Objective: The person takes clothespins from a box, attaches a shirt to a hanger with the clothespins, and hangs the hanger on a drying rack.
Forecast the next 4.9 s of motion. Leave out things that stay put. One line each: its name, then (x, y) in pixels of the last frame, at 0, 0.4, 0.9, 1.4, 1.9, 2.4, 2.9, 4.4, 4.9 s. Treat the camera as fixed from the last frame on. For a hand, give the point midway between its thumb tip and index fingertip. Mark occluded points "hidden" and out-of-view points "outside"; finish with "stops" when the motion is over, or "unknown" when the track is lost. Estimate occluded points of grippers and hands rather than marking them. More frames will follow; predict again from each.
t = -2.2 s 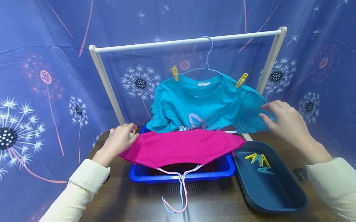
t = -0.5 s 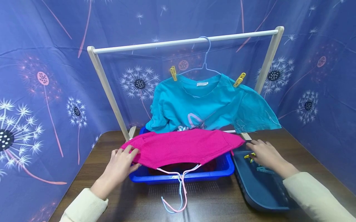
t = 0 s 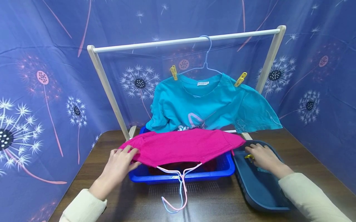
magenta T-shirt: (182, 146) (182, 144) (183, 142) (183, 137) (183, 135) (182, 134) stops
pink wire hanger: (182, 175) (183, 171) (182, 163) (183, 149) (183, 133) (180, 126) (179, 121) (177, 115) (178, 114)
yellow clothespin: (249, 157) (248, 157) (248, 157) (247, 157) (247, 156) (248, 154) (248, 148) (230, 123) (224, 121)
left hand: (141, 160) (138, 159) (137, 156) (136, 149) (136, 143) (136, 140) (136, 137) (138, 133) (138, 133)
right hand: (253, 157) (252, 158) (252, 158) (251, 159) (250, 160) (250, 156) (255, 150) (239, 123) (231, 121)

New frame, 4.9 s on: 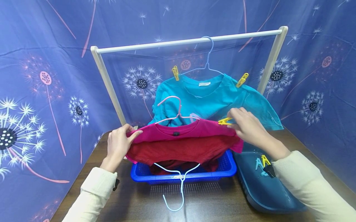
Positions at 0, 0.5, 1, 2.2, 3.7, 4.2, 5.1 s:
left hand: (139, 133) (140, 133) (140, 133) (139, 133) (130, 132) stops
right hand: (233, 122) (231, 121) (230, 120) (226, 119) (253, 143) (258, 154) (262, 163)

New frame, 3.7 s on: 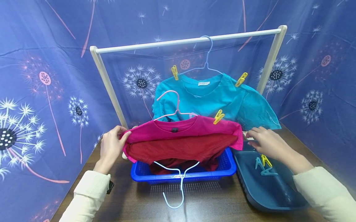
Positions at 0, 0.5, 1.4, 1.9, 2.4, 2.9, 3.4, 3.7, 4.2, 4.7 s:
light blue clothespin: (259, 163) (259, 163) (259, 163) (259, 163) (258, 164) (256, 164) (255, 164) (254, 163) (253, 159) (252, 155)
right hand: (252, 143) (258, 153) (262, 162) (260, 163) (262, 164) (261, 168) (257, 169) (256, 169) (255, 160) (254, 155)

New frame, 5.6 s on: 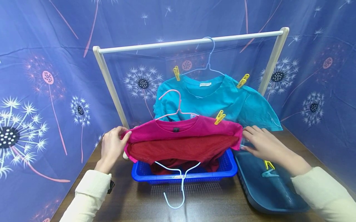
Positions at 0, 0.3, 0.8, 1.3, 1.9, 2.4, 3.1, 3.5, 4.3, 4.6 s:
magenta T-shirt: (184, 131) (184, 131) (184, 131) (184, 131) (172, 132) (157, 133) (205, 124) stops
light blue clothespin: (244, 146) (237, 142) (222, 136) (202, 135) (179, 133) (163, 128) (149, 120) (146, 120) stops
right hand: (246, 143) (240, 141) (226, 138) (205, 139) (181, 136) (165, 130) (151, 119) (146, 119) stops

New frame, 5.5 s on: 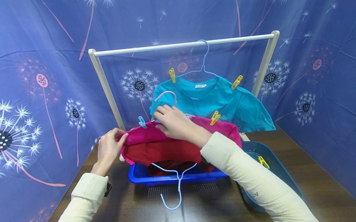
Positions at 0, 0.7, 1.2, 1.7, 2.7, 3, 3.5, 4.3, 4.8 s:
magenta T-shirt: (161, 136) (181, 132) (181, 131) (181, 132) (180, 131) (180, 130) (180, 125) (181, 118) (182, 113)
pink wire hanger: (175, 106) (174, 111) (175, 111) (175, 111) (175, 110) (175, 108) (175, 98) (177, 79) (178, 67)
yellow clothespin: (215, 118) (215, 118) (215, 118) (215, 118) (215, 117) (216, 116) (218, 109) (222, 94) (224, 83)
light blue clothespin: (142, 122) (142, 122) (142, 122) (142, 122) (142, 122) (142, 119) (142, 111) (142, 93) (143, 81)
left hand: (127, 135) (127, 135) (127, 135) (126, 135) (126, 134) (127, 132) (126, 124) (125, 106) (126, 94)
right hand: (158, 124) (194, 115) (222, 110) (230, 117) (228, 124) (228, 122) (232, 116) (238, 101) (240, 91)

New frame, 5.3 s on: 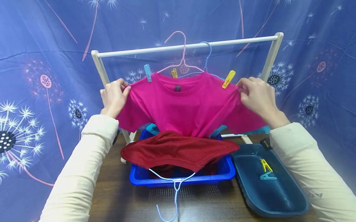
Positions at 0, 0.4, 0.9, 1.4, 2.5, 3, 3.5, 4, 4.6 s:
magenta T-shirt: (185, 108) (185, 109) (185, 113) (186, 114) stops
pink wire hanger: (183, 61) (183, 64) (182, 68) stops
yellow clothespin: (229, 79) (228, 80) (226, 85) stops
light blue clothespin: (148, 73) (149, 75) (150, 80) (152, 81) stops
left hand: (130, 85) (132, 87) (134, 93) (139, 97) (136, 118) (135, 135) (137, 150) (141, 160) (140, 164)
right hand: (246, 87) (245, 88) (243, 93) (243, 94) (260, 109) (270, 133) (272, 149) (271, 163) (272, 177)

